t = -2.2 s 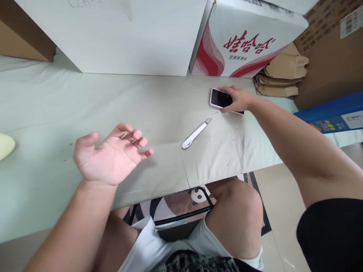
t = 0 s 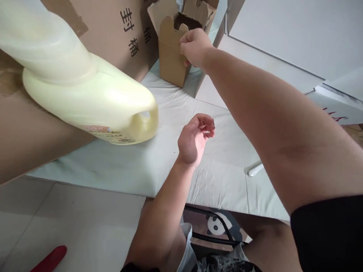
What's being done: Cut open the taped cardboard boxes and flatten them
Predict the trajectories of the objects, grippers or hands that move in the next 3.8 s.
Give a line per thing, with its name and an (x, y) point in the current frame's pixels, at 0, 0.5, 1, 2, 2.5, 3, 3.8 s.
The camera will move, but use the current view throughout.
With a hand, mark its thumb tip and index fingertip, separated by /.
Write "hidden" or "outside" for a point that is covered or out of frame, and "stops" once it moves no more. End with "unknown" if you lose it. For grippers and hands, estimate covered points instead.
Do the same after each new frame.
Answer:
small taped brown cardboard box: (176, 49) (197, 81) (253, 171) (282, 179) (276, 166) (270, 169) (267, 170)
right hand: (184, 51)/(181, 53) (218, 94)/(210, 90) (327, 197)/(321, 205) (314, 198)/(311, 198) (292, 188)/(330, 172) (305, 202)/(295, 186) (298, 194)/(294, 189)

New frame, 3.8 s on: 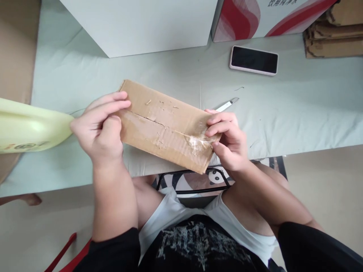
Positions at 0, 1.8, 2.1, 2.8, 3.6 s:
white utility knife: (225, 107) (225, 107) (225, 107) (225, 107) (215, 113)
small taped brown cardboard box: (166, 127) (139, 43) (165, 58) (170, 107) (165, 108)
right hand: (210, 144)/(203, 139) (204, 172)/(190, 116) (206, 163)/(190, 133) (197, 156)/(185, 135) (218, 120)/(211, 109)

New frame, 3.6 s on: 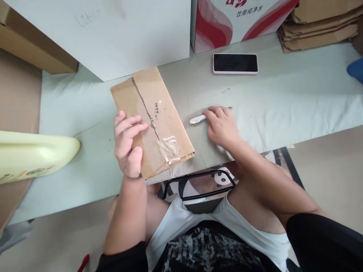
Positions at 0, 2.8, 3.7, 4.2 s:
white utility knife: (207, 116) (213, 179) (223, 193) (225, 190)
small taped brown cardboard box: (153, 121) (147, 126) stops
left hand: (139, 148)/(145, 129) (141, 154)/(154, 131) stops
right hand: (210, 122)/(202, 113) (181, 172)/(174, 169) (189, 181)/(178, 179) (194, 184)/(187, 182)

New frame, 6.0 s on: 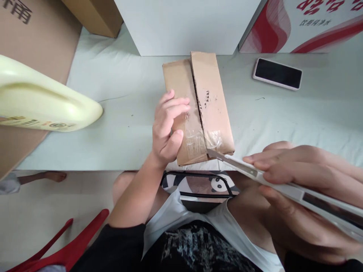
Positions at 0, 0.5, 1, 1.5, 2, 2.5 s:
white utility knife: (301, 196) (316, 210) (311, 117) (282, 129) (259, 138) hidden
small taped brown cardboard box: (197, 108) (198, 107) (198, 106) (192, 98) (194, 91) (206, 95)
left hand: (182, 134)/(193, 112) (184, 135)/(192, 112) (184, 136)/(190, 113) (168, 124)/(178, 97) unknown
right hand: (261, 186)/(259, 185) (272, 205)/(275, 202) (275, 131)/(268, 118) (225, 129)/(222, 120) (222, 137)/(225, 123) (232, 132)/(249, 112)

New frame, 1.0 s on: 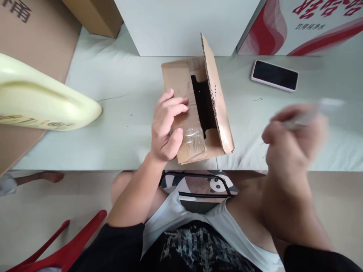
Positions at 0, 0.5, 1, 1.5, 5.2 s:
white utility knife: (306, 117) (282, 124) (261, 130) stops
small taped brown cardboard box: (197, 106) (191, 98) (192, 91) (205, 95) (211, 148)
left hand: (183, 135)/(189, 112) (167, 124)/(177, 97) unknown
right hand: (272, 131)/(265, 118) (224, 129)/(221, 120) (220, 137)/(223, 123) (230, 132)/(246, 112) (248, 117)/(243, 120)

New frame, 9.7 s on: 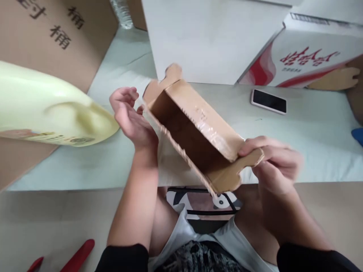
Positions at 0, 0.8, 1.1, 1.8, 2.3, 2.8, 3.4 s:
small taped brown cardboard box: (193, 136) (202, 140) (206, 124) (213, 117) (211, 123) (206, 123) (236, 88)
left hand: (118, 104)/(125, 96) (141, 105)/(162, 120) (124, 101)/(146, 123) (190, 110)/(174, 99) (193, 112)/(188, 96) (178, 108)/(186, 99) (203, 118)/(208, 122)
right hand: (249, 157)/(243, 166) (262, 174)/(242, 163) (271, 152)/(277, 117) (246, 148)/(246, 128) (252, 148)/(249, 135) (242, 135)/(237, 124) (267, 151)/(267, 115)

